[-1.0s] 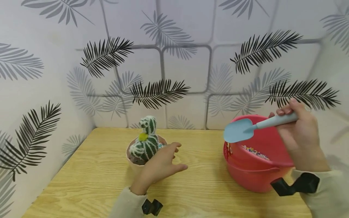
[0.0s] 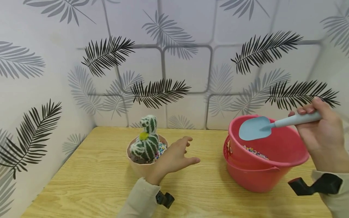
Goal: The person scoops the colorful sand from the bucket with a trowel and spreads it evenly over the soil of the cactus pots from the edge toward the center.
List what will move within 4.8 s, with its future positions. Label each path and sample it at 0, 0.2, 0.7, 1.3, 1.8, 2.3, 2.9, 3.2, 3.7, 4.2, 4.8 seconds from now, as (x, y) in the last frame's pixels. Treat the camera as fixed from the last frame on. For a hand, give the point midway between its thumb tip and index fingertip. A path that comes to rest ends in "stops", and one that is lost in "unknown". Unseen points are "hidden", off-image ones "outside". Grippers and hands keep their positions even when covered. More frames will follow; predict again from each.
light blue trowel: (274, 125) (275, 126) (275, 129) (277, 130) (278, 132) (278, 136) (279, 140) (279, 142) (275, 148) (269, 145) (266, 145)
left hand: (196, 145) (198, 145) (206, 143) (215, 141) (223, 139) (230, 139) (239, 137) stops
right hand: (302, 105) (301, 105) (296, 106) (290, 107) (284, 109) (277, 113) (271, 119) (267, 123) (258, 131) (253, 131) (259, 123)

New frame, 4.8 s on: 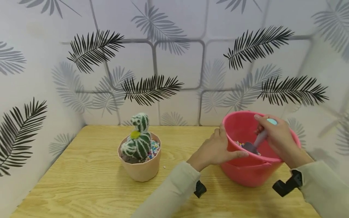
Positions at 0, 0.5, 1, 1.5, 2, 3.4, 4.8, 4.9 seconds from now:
light blue trowel: (258, 142) (256, 142) (256, 140) (256, 139) (260, 133) (263, 131) (268, 126) (268, 126)
right hand: (251, 120) (241, 126) unknown

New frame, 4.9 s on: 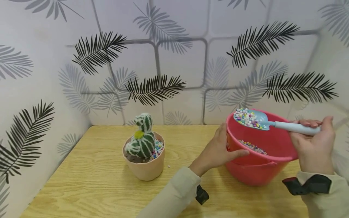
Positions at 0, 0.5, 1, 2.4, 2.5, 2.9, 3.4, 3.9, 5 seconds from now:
light blue trowel: (274, 124) (266, 124) (256, 124) (237, 123) (236, 123) (233, 124) (228, 125) (220, 125) (210, 126)
left hand: (236, 131) (230, 134) (221, 131) (201, 130) (199, 130) (194, 132) (190, 136) (184, 140) (174, 145)
right hand: (313, 119) (305, 117) (294, 115) (270, 112) (269, 111) (265, 111) (259, 112) (251, 112) (240, 112)

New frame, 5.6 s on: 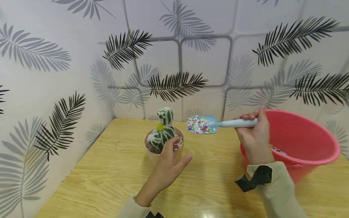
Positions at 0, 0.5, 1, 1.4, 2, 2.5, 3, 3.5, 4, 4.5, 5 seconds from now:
light blue trowel: (221, 124) (215, 126) (212, 130) (211, 132) (209, 136) (208, 139) (206, 140) (206, 141) (205, 141) (206, 140) (208, 140)
left hand: (185, 143) (178, 146) (169, 147) (162, 151) (153, 145) (151, 140) (153, 138) (155, 139) (155, 141) stops
right hand: (253, 110) (246, 112) (243, 114) (241, 117) (239, 121) (237, 123) (235, 125) (234, 125) (233, 125) (234, 125) (236, 124)

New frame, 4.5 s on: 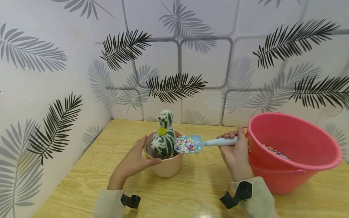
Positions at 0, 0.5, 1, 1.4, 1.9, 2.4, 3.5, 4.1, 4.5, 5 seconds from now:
light blue trowel: (206, 143) (208, 143) (208, 142) (207, 142) (206, 142) (202, 139) (201, 138) (200, 137) (201, 136) (197, 137)
right hand: (235, 128) (236, 127) (236, 127) (235, 127) (234, 125) (225, 117) (223, 115) (220, 113) (220, 112) (215, 113)

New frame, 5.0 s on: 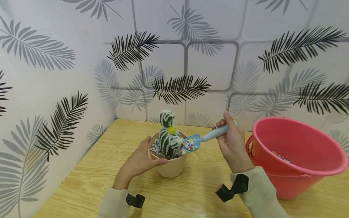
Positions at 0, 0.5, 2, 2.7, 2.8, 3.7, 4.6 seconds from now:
light blue trowel: (203, 139) (205, 137) (202, 136) (206, 134) (208, 133) (232, 135) (261, 136)
left hand: (161, 144) (161, 144) (162, 145) (163, 144) (164, 143) (164, 142) (169, 151)
right hand: (222, 115) (223, 112) (217, 112) (223, 112) (226, 111) (254, 110) (290, 113)

